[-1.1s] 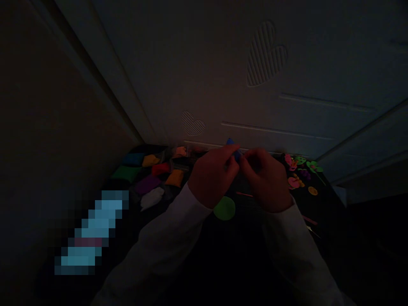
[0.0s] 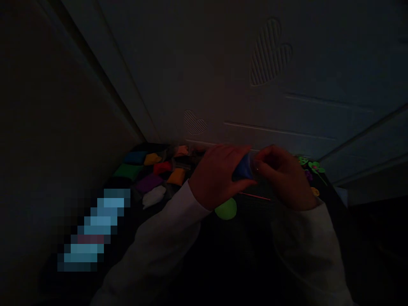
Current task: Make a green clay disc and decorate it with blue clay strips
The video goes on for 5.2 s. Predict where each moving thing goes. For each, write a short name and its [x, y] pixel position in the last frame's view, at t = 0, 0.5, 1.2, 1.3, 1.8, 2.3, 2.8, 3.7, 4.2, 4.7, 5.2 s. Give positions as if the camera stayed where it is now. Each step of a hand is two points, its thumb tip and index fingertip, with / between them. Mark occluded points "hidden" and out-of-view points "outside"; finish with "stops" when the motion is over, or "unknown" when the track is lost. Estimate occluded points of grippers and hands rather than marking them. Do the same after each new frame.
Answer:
plastic bag of blue clay: [244, 168] [239, 165] [238, 165] [239, 164] [241, 167] [243, 169] [237, 175] [236, 174] [233, 176] [228, 191] [223, 190]
left hand: [255, 185]/[252, 149] [250, 175]/[246, 151] [244, 176]/[244, 153] [243, 177]/[245, 154] [242, 174]/[246, 159] [242, 174]/[249, 161] [240, 179]/[239, 172] [235, 172]/[239, 164] [239, 179]/[239, 173] [234, 202]/[236, 192] [227, 211]/[233, 196]
right hand: [256, 164]/[259, 162] [259, 174]/[255, 168] [255, 181]/[248, 175] [254, 183]/[247, 177] [259, 183]/[252, 174] [252, 175]/[248, 159] [246, 184]/[239, 166] [244, 181]/[237, 168] [245, 185]/[236, 170] [242, 202]/[231, 189] [240, 196]/[224, 183]

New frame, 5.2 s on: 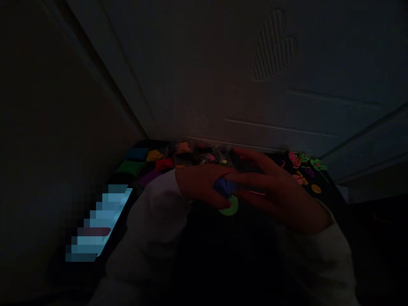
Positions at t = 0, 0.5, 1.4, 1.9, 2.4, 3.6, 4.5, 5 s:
plastic bag of blue clay: [225, 186] [225, 190] [227, 188] [226, 178] [225, 180] [225, 175] [218, 165] [216, 161]
small piece of blue clay: hidden hidden [249, 189] [245, 180] [247, 182] [249, 176] [283, 150] [277, 152]
left hand: [230, 206]/[235, 192] [228, 215]/[230, 202] [231, 211]/[235, 197] [233, 196]/[234, 186] [232, 198]/[233, 187] [232, 189]/[231, 177] [226, 178]/[225, 165] [226, 174]/[224, 160]
right hand: [242, 192]/[227, 179] [235, 199]/[222, 185] [258, 195]/[250, 181] [240, 187]/[226, 176] [236, 190]/[225, 183] [238, 182]/[232, 178] [278, 141]/[282, 140] [289, 134]/[279, 137]

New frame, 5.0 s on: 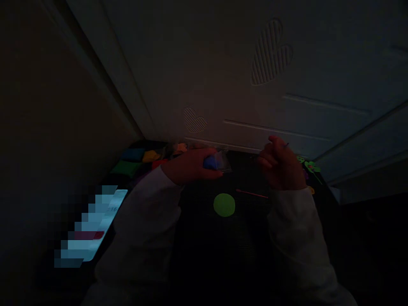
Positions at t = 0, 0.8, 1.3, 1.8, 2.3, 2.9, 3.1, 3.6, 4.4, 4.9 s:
plastic bag of blue clay: [213, 162] [213, 157] [225, 162] [231, 161] [234, 158] [237, 158] [234, 157] [230, 151] [227, 154] [228, 150]
small piece of blue clay: [272, 153] [262, 155] [246, 176] stops
left hand: [223, 175]/[221, 161] [225, 169]/[220, 159] [233, 175]/[234, 156] [241, 175]/[237, 155] [243, 171]/[237, 149] [245, 170]/[245, 151] [249, 167]/[244, 150] [239, 156]/[239, 146] [240, 158]/[237, 151] [235, 154]/[236, 144]
right hand: [284, 136]/[274, 139] [267, 145]/[258, 146] [244, 181]/[244, 177] [251, 166]/[246, 160] [249, 166]/[245, 161] [256, 163]/[253, 162] [252, 160]/[250, 158] [249, 160]/[246, 158] [244, 161]/[243, 161] [244, 158]/[243, 157]

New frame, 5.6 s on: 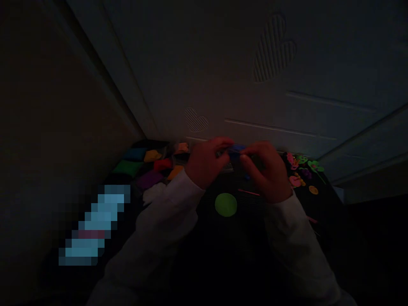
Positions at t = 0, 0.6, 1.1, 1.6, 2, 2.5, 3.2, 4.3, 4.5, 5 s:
plastic bag of blue clay: [236, 151] [241, 153] [241, 161] [240, 164] [239, 163] [241, 158] [238, 159] [233, 163] [235, 164] [207, 140]
left hand: [233, 154]/[236, 145] [241, 160]/[239, 147] [241, 164]/[241, 156] [239, 161]/[237, 158] [238, 160]/[238, 157] [238, 155]/[236, 153] [238, 156]/[240, 155] [235, 156]/[235, 156] [235, 156]/[235, 154] [194, 132]/[192, 133]
right hand: [243, 160]/[242, 154] [246, 160]/[243, 146] [248, 164]/[245, 152] [247, 161]/[242, 156] [244, 162]/[240, 155] [252, 156]/[248, 151] [247, 159]/[242, 156] [242, 160]/[239, 158] [244, 158]/[242, 158] [256, 156]/[252, 146]

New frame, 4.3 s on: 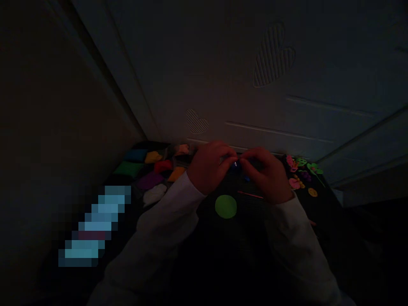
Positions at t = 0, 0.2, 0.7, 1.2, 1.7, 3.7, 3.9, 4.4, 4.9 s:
plastic bag of blue clay: [235, 166] [236, 166] [207, 144] [182, 155] hidden [181, 156] stops
small piece of blue clay: [247, 178] [247, 178] [247, 178] hidden hidden hidden [235, 162] [235, 155] [242, 154]
left hand: [237, 159]/[237, 159] [237, 158]/[237, 157] [197, 134]/[196, 136] [173, 151]/[172, 150] [198, 156]/[193, 148] [252, 166]/[256, 155] [232, 149]/[236, 143] [224, 134]/[246, 136] [237, 145]/[247, 151]
right hand: [244, 163]/[241, 160] [246, 160]/[244, 160] [258, 158]/[253, 149] [242, 173]/[241, 169] [260, 155]/[255, 149] unknown

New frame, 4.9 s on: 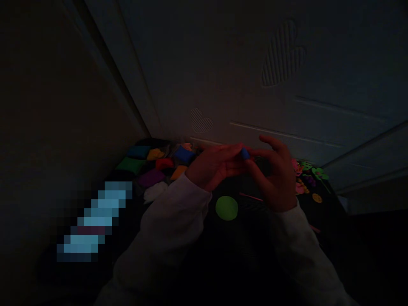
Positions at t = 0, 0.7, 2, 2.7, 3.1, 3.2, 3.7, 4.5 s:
left hand: [241, 145]/[251, 152] [252, 156]/[255, 153] [251, 158]/[248, 150] [250, 159]/[253, 155] [250, 160]/[253, 153] [249, 160]/[252, 153] [248, 153]/[248, 142] [241, 138]/[250, 140]
right hand: [251, 163]/[251, 152] [250, 165]/[250, 152] [251, 166]/[252, 147] [253, 165]/[253, 155] [255, 165]/[254, 153] [255, 165]/[255, 154] [256, 162]/[258, 156] [249, 162]/[249, 162]

